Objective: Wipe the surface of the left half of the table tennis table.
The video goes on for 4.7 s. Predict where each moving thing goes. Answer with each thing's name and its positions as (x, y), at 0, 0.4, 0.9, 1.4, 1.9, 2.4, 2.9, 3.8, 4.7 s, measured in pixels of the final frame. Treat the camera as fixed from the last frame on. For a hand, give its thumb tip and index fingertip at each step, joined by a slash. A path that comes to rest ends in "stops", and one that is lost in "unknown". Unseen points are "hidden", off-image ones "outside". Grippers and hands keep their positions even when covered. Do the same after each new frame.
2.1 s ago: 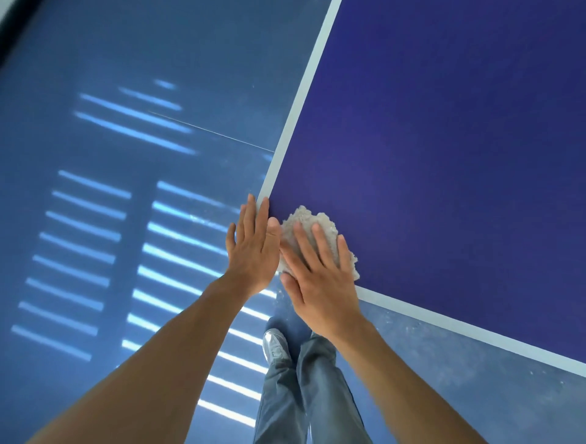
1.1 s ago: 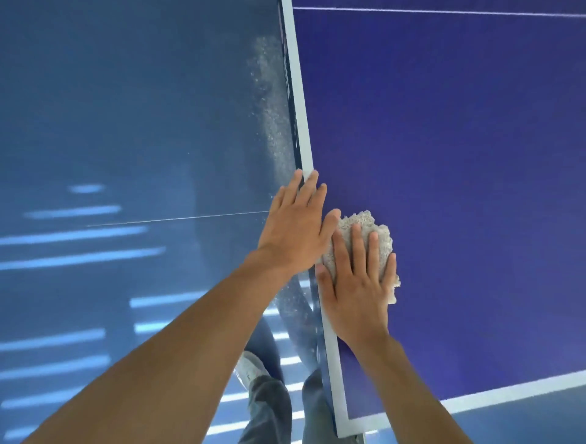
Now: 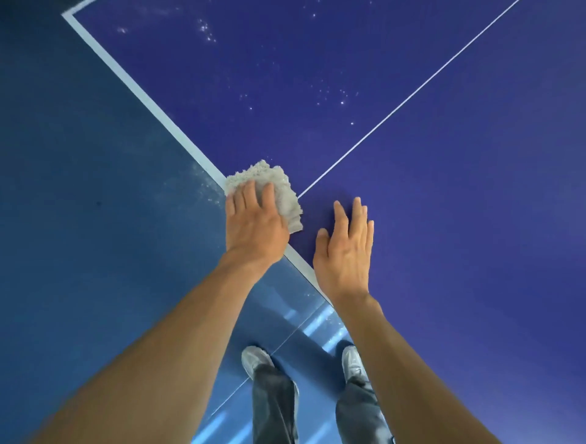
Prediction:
light gray cleaning cloth: (264, 199) (274, 190) (296, 200) (210, 121) (159, 73) (154, 73) (108, 30) (97, 9) outside
left hand: (274, 218)/(265, 185) (281, 201)/(292, 175) (296, 218)/(319, 198) (215, 136)/(226, 116) (160, 85)/(178, 70) (152, 83)/(176, 72) (106, 41)/(129, 30) (83, 15)/(106, 16) outside
right hand: (327, 232)/(340, 207) (320, 223)/(340, 204) (324, 224)/(338, 202) (289, 192)/(311, 178) (207, 115)/(229, 111) (205, 117)/(229, 113) (200, 111)/(226, 110) (140, 36)/(165, 48) (141, 34)/(165, 48)

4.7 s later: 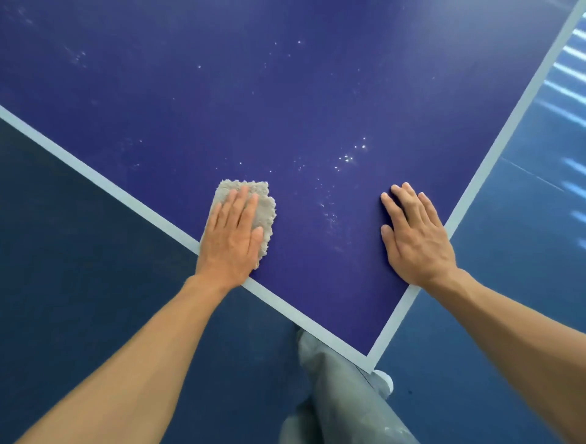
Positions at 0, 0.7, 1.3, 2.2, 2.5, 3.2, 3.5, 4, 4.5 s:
light gray cleaning cloth: (240, 219) (300, 197) (342, 156) (389, 65) (407, 36) (479, 3) outside (480, 46) (374, 260)
left hand: (256, 227)/(251, 196) (315, 220)/(333, 195) (353, 171)/(372, 152) (404, 72)/(415, 42) (423, 39)/(429, 9) (496, 12)/outside outside (495, 57)/(514, 44) (371, 278)/(409, 271)
right hand: (388, 223)/(391, 192) (400, 218)/(417, 191) (429, 199)/(443, 182) (475, 136)/(487, 121) (475, 128)/(498, 109) (477, 127)/(498, 111) (479, 125)/(498, 112) (485, 126)/(510, 104) (505, 157)/(503, 141)

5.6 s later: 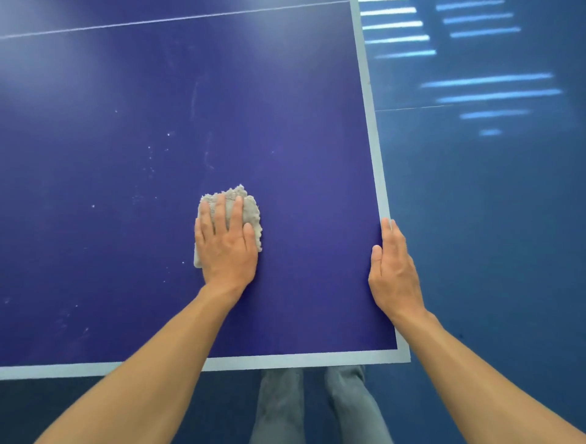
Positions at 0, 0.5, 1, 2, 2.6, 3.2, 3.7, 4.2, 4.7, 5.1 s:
light gray cleaning cloth: (228, 228) (281, 237) (319, 194) (251, 223) (248, 208) (248, 204) (215, 181) (257, 204) (297, 250) (303, 274)
left hand: (245, 224)/(235, 197) (297, 245)/(302, 218) (227, 242)/(226, 221) (220, 242)/(217, 222) (240, 212)/(247, 217) (229, 203)/(237, 196) (185, 178)/(206, 179) (244, 214)/(232, 190) (221, 239)/(221, 226) (208, 296)/(209, 279)
right hand: (379, 248)/(386, 220) (374, 247)/(383, 217) (301, 211)/(316, 180) (263, 244)/(262, 204) (283, 215)/(292, 179) (276, 182)/(289, 147) (240, 199)/(263, 134) (251, 196)/(271, 139) (311, 217)/(323, 191) (279, 295)/(277, 261)

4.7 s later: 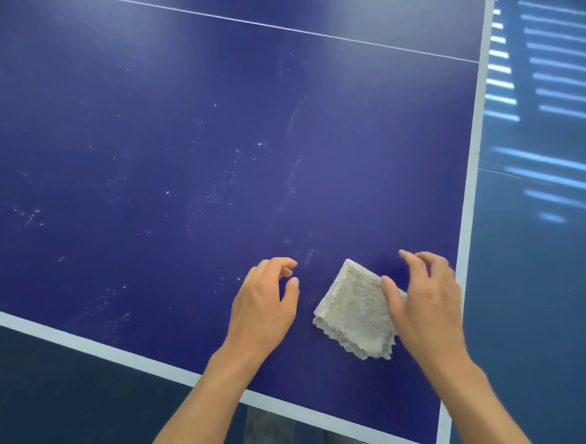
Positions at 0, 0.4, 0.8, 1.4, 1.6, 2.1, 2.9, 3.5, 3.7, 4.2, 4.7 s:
light gray cleaning cloth: (361, 309) (358, 334) (285, 321) (254, 327) (252, 356) (209, 317) (284, 334) (261, 273) (313, 203) (313, 169) (297, 143)
left hand: (293, 277)/(296, 263) (256, 324)/(263, 307) (223, 336)/(226, 317) (164, 338)/(163, 318) (155, 327)/(151, 306) (156, 327)/(152, 304) (154, 327)/(151, 301) (161, 238)/(155, 216) (173, 191)/(170, 170) (177, 180)/(179, 163) (178, 181)/(182, 165)
right hand: (387, 282)/(407, 257) (327, 347)/(331, 308) (254, 338)/(260, 295) (222, 338)/(234, 294) (222, 374)/(224, 332) (182, 332)/(185, 292) (256, 344)/(267, 304) (232, 290)/(239, 251) (283, 202)/(308, 173) (286, 180)/(294, 150) (276, 151)/(284, 128)

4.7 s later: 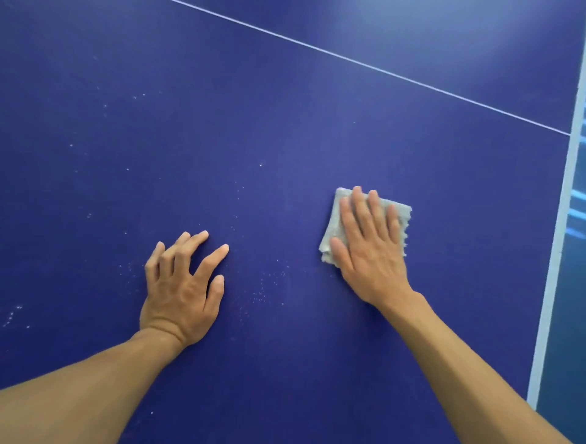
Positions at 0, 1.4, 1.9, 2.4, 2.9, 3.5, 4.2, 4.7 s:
light gray cleaning cloth: (365, 231) (427, 282) (289, 299) (298, 282) outside outside (183, 428) (146, 430)
left hand: (216, 273)/(217, 245) (217, 273)/(219, 246) (212, 275)/(215, 247) (212, 273)/(218, 247) (117, 398)/(126, 365) outside/(12, 410) outside/(17, 408) outside/(11, 406)
right hand: (338, 238)/(347, 204) (400, 287)/(423, 251) (260, 313)/(266, 272) (269, 285)/(292, 247) outside/(286, 408) outside/(254, 408) (148, 425)/(182, 380) (114, 443)/(130, 391)

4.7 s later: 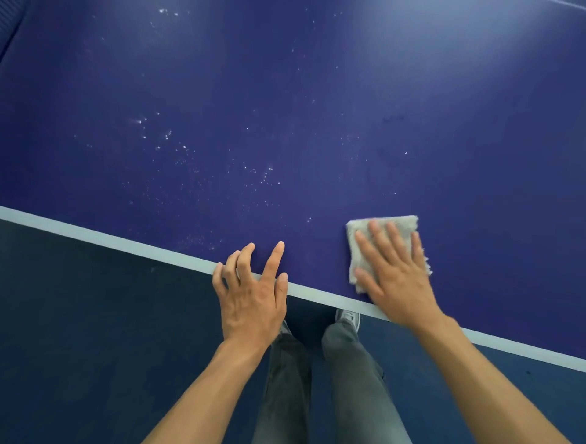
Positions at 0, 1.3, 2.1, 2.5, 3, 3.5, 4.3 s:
light gray cleaning cloth: (387, 254) (430, 124) (454, 2) (402, 25) (322, 13) outside (328, 141)
left hand: (276, 274)/(270, 245) (338, 102)/(334, 85) (340, 104)/(336, 89) (339, 108)/(337, 88) (338, 111)/(337, 90) (338, 110)/(335, 94) (274, 150)/(278, 132)
right hand: (360, 268)/(361, 232) (402, 137)/(405, 110) outside (380, 42)/(376, 18) (310, 31)/(295, 11) (352, 1)/outside (320, 167)/(298, 141)

